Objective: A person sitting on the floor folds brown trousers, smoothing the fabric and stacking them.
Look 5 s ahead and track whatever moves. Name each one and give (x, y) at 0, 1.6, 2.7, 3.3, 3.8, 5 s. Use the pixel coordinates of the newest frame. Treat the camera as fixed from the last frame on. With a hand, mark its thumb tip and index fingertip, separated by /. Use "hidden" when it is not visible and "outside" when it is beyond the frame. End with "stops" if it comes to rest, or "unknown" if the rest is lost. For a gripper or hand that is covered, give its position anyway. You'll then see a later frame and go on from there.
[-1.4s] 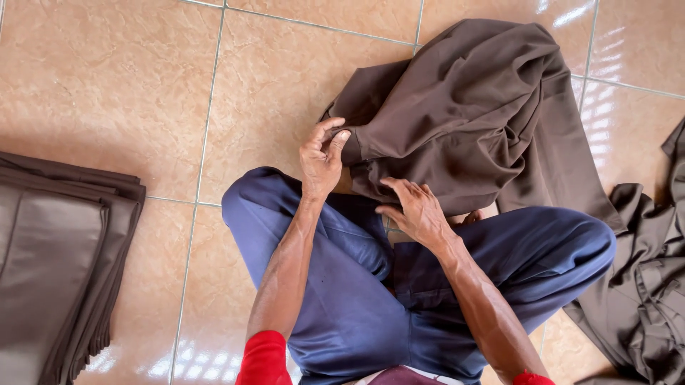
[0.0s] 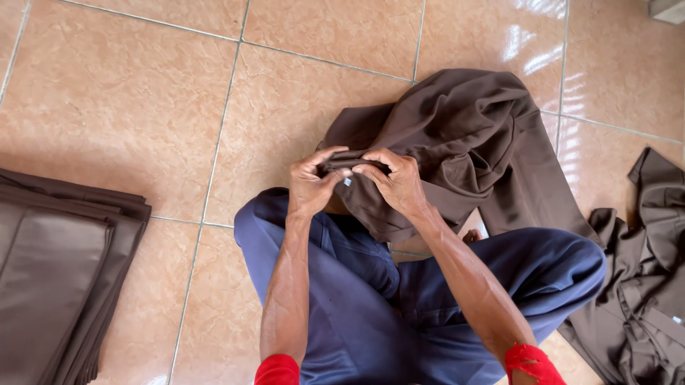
brown trousers: (449, 150) (429, 153) (557, 118) (480, 150) (432, 95) (403, 133)
left hand: (352, 173)/(347, 151) (306, 128)/(288, 130) outside/(92, 60) outside (187, 99)/(191, 98) (388, 162)/(414, 159)
right hand: (356, 169)/(364, 161) (518, 139)/(513, 131) outside (680, 185)/(680, 160) (539, 207)/(528, 188) (465, 189)/(472, 181)

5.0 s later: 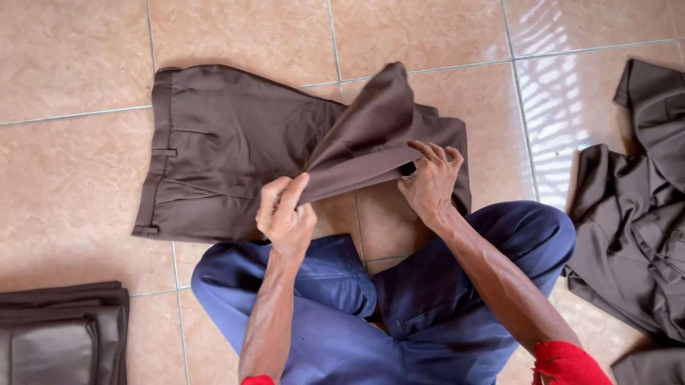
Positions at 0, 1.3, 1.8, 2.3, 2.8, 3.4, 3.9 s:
brown trousers: (310, 150) (297, 117) (315, 122) (307, 135) (305, 141) (305, 140) (309, 137)
left hand: (290, 186)/(308, 177) (164, 124)/(176, 87) (229, 193)/(246, 192) (256, 213)/(248, 186) (322, 206)/(307, 182) stops
right hand: (406, 175)/(409, 166) (550, 71)/(528, 62) (497, 149)/(480, 145) (496, 172)/(481, 175) (450, 172)/(464, 156) (461, 168)/(467, 164) (466, 163)/(465, 160)

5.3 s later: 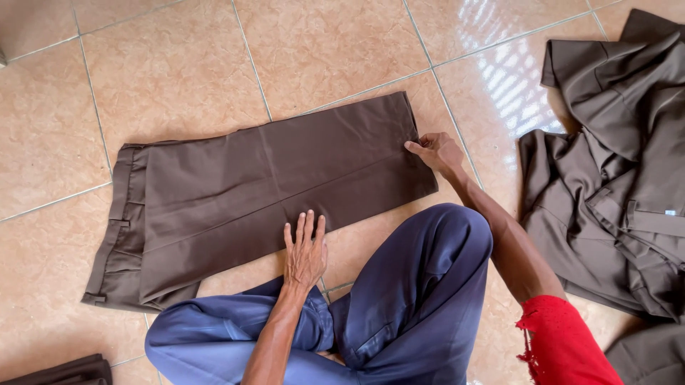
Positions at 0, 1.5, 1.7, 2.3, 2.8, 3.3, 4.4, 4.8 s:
brown trousers: (270, 187) (270, 188) (268, 186) (263, 185) (262, 184) (264, 186) (265, 167) (284, 167)
left hand: (322, 241)/(323, 219) (302, 223)/(289, 206) (306, 204)/(293, 185) (305, 202)/(289, 182) (306, 198)/(290, 177) (315, 198)/(296, 179) (344, 233)/(307, 220) (351, 240)/(314, 222)
right hand: (408, 146)/(418, 151) (407, 151)/(419, 153) (407, 151)/(421, 154) (401, 150)/(422, 133) (370, 128)/(375, 103) (408, 170)/(410, 142) (410, 125)/(436, 113) (410, 140)/(428, 137)

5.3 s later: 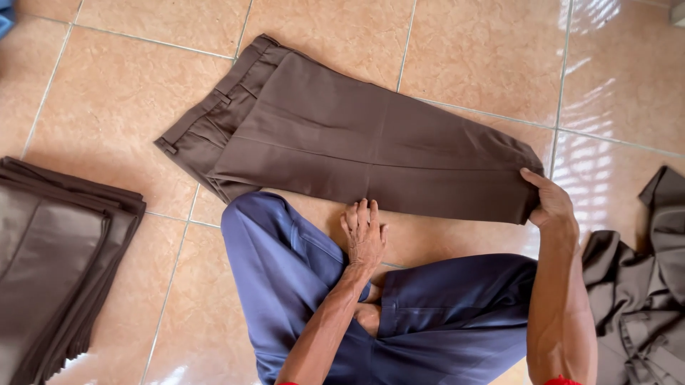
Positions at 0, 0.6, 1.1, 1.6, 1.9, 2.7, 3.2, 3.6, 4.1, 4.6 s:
brown trousers: (353, 144) (334, 140) (277, 129) (276, 132) (306, 137) (323, 131) (320, 129) (335, 136) stops
left hand: (387, 227)/(374, 203) (383, 220)/(381, 205) (386, 215)/(385, 217) (388, 215)/(389, 227) (402, 234)/(404, 224) (235, 116)/(217, 104) (289, 124)/(278, 95) (335, 187)/(337, 161) (370, 185)/(371, 165) (400, 138)/(396, 117)
right hand: (527, 173)/(528, 176) (514, 132)/(514, 118) (303, 125)/(325, 107) (392, 169)/(398, 172) (442, 171)/(448, 172) (469, 179)/(472, 184) (463, 171)/(469, 177) (444, 173)/(469, 154) (433, 175)/(452, 157) (432, 176)/(449, 159)

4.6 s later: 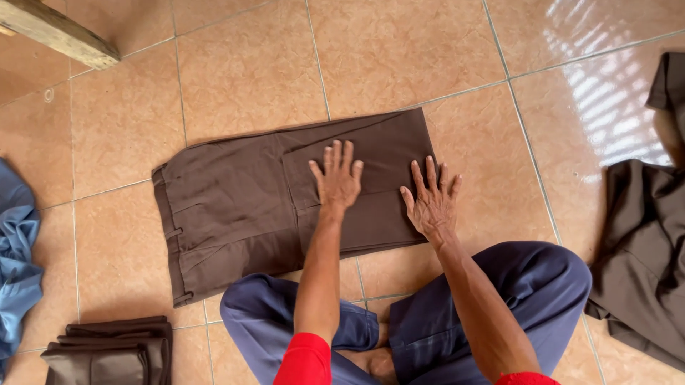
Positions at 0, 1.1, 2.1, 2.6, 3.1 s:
left hand: (359, 163)/(348, 144) (395, 243)/(373, 219) (394, 234)/(372, 212) (317, 244)/(286, 249) (335, 241)/(312, 232)
right hand: (403, 189)/(414, 163) (392, 149)/(407, 123) (425, 184)/(446, 161) (427, 187)/(448, 165) (432, 169)/(459, 151)

